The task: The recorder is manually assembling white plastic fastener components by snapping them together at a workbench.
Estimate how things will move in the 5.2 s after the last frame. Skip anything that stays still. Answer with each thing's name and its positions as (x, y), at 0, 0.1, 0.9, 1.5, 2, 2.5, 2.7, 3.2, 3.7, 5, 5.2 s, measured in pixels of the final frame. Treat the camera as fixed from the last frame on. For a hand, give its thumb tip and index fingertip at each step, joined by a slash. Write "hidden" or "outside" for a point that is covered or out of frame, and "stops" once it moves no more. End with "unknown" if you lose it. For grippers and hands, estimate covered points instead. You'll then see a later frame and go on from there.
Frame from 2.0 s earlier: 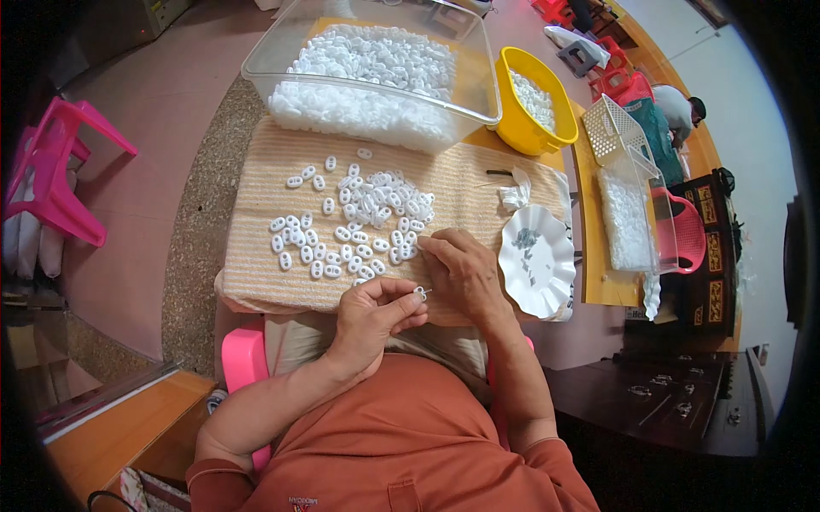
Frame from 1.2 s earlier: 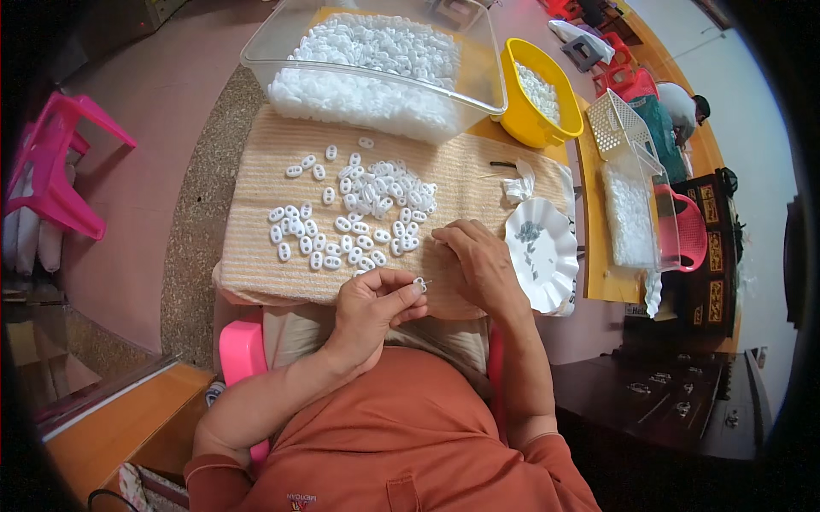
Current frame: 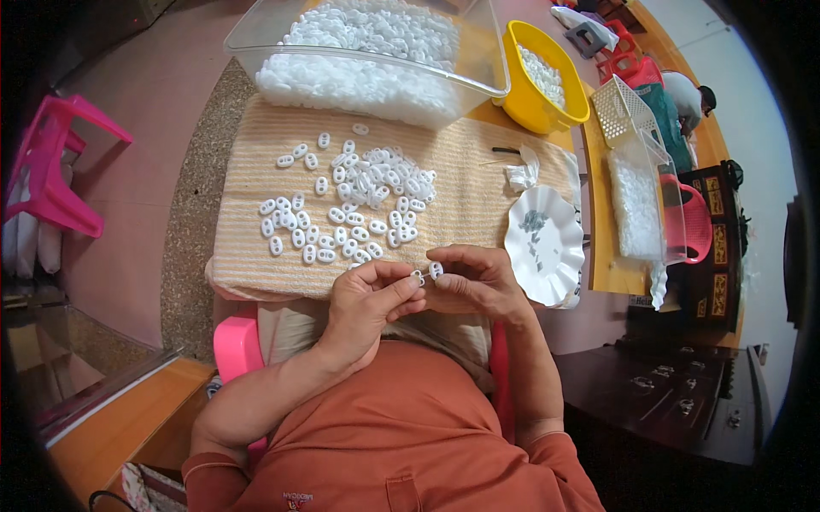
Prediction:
white oval two-hole fastener shell: (436, 270) (435, 272) (432, 274) (430, 278) (429, 279) (429, 282) (428, 283) (427, 286) (429, 289) stops
left hand: (411, 280)/(411, 273) (411, 280)/(411, 273) (412, 281)/(414, 275) (413, 282)/(414, 276) (413, 283)/(415, 277) (414, 285)/(416, 278) (413, 285)/(415, 278) (412, 289)/(413, 281) (415, 291)/(415, 285) (421, 297)/(416, 294) (422, 296)/(417, 293)
right hand: (442, 281)/(430, 257) (441, 282)/(428, 258) (441, 283)/(426, 261) (439, 286)/(424, 264) (438, 287)/(421, 266) (437, 292)/(422, 267) (436, 293)/(421, 267) (434, 298)/(420, 273) (435, 302)/(422, 279) (436, 315)/(422, 284) (438, 313)/(425, 279)

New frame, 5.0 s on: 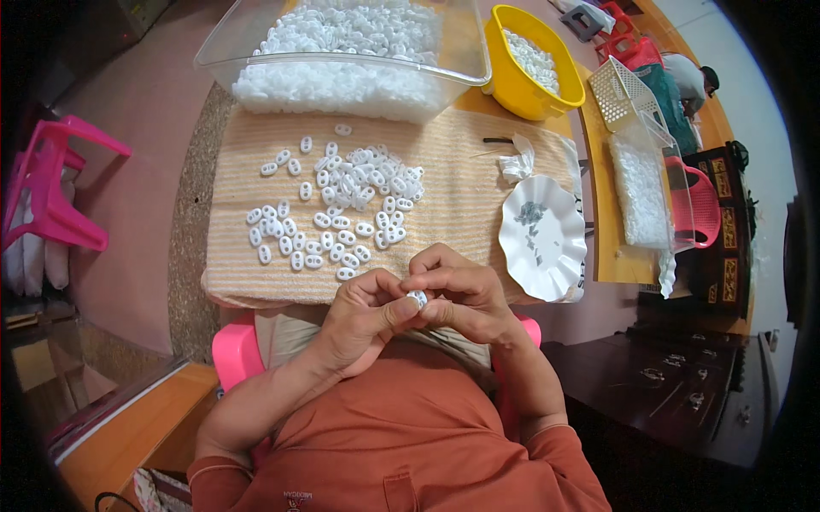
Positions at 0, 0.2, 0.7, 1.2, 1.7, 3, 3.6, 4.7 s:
right hand: (424, 318)/(408, 287) (427, 317)/(411, 283) (424, 325)/(413, 286) (422, 322)/(415, 285) (422, 316)/(413, 285) (574, 96)/(575, 85) (428, 212)/(424, 199) (419, 199)/(429, 192)

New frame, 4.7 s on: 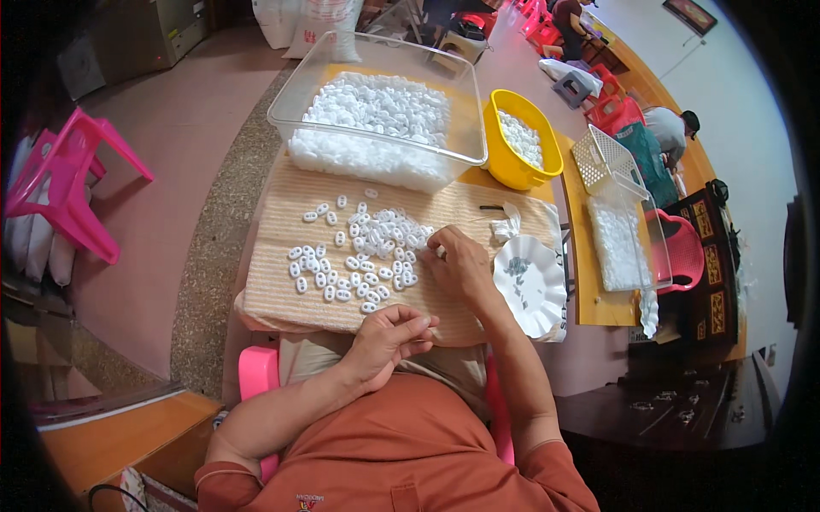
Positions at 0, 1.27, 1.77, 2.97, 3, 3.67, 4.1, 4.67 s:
tiny metal spring: hidden hidden hidden (517, 290) (519, 290) (471, 309) (430, 324) (431, 324)
right hand: (428, 253)/(436, 248) (429, 320)/(423, 305) (446, 324)/(451, 314) (525, 297)/(525, 290) (525, 297)/(525, 290) (476, 315)/(473, 308) (438, 327)/(434, 323) (440, 324)/(434, 322)

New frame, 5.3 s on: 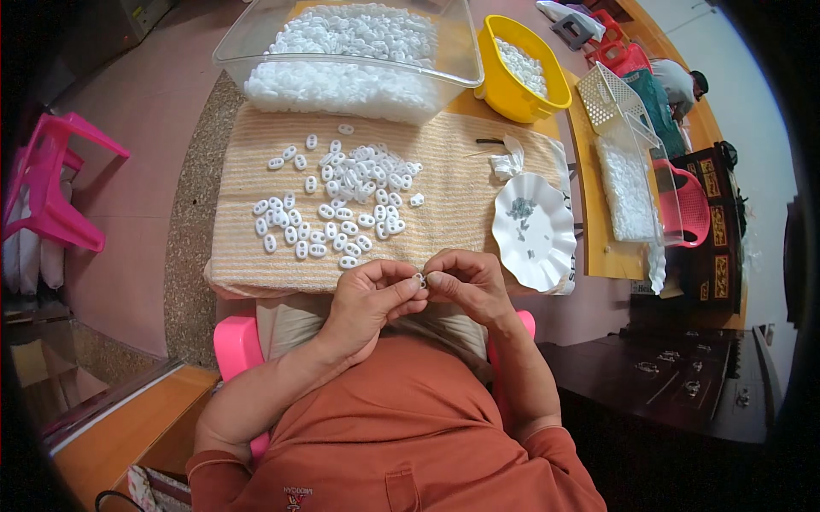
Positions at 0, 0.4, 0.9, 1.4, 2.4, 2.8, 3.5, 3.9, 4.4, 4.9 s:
small translucent white plastic fastener insert: hidden hidden (419, 282) (419, 279) (414, 272) stops
tiny metal spring: (424, 280) (423, 281) hidden hidden (421, 267) (420, 265) (418, 263) (416, 264) (416, 264) hidden
right hand: (434, 277)/(427, 277) (434, 279)/(427, 279) (430, 284)/(425, 282) (431, 279)/(425, 277) (429, 248)/(425, 237) (403, 240)/(406, 226) (419, 245)/(418, 235) (430, 250)/(427, 237) (434, 239)/(425, 229) (435, 251)/(431, 231)

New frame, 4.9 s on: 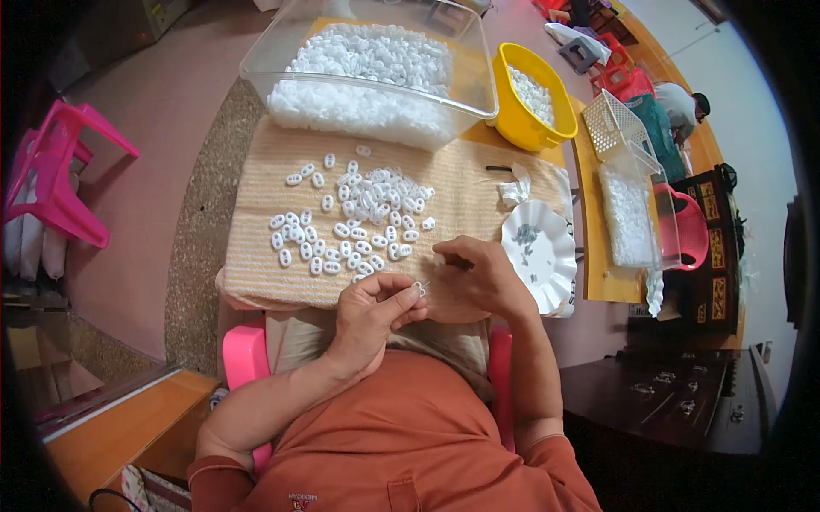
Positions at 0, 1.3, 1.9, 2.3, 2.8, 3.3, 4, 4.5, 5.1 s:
white oval two-hole fastener shell: hidden (432, 279) (429, 285) (427, 287) (429, 289) (431, 291) (427, 294) (429, 290) (471, 239)
right hand: (444, 273)/(440, 253) (439, 290)/(427, 271) (437, 297)/(424, 278) (436, 298)/(423, 280) unknown

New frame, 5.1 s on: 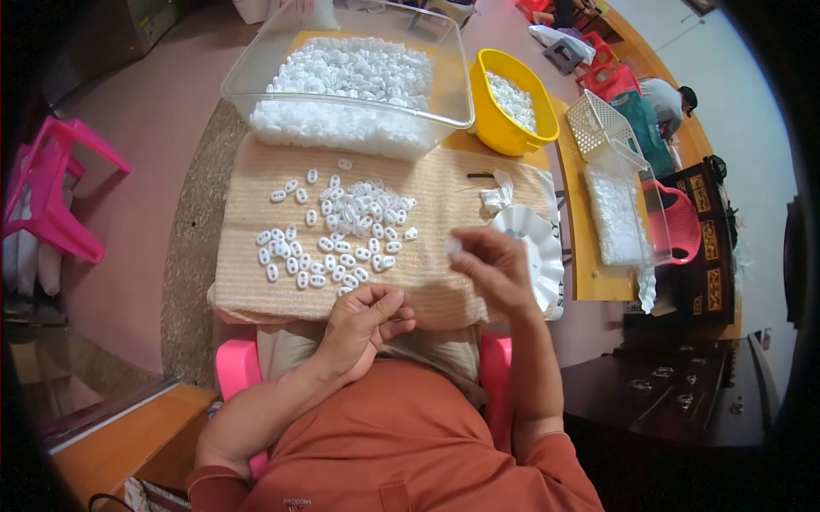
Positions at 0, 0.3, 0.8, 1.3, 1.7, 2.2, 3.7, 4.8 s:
white oval two-hole fastener shell: (454, 247) (563, 137) hidden hidden hidden hidden hidden hidden
left hand: (393, 293)/(402, 295) (397, 297)/(404, 298) (397, 296)/(403, 295) (398, 297)/(405, 297) (400, 298)/(406, 298) (402, 300)/(407, 300) (405, 303)/(408, 301) (410, 307)/(411, 304)
right hand: (454, 258)/(453, 236) (558, 142)/(566, 130) (508, 211)/(507, 199) (515, 273)/(517, 262) (515, 268)/(516, 263) (513, 268)/(517, 263) (402, 284)/(402, 267) (395, 259)/(388, 252)

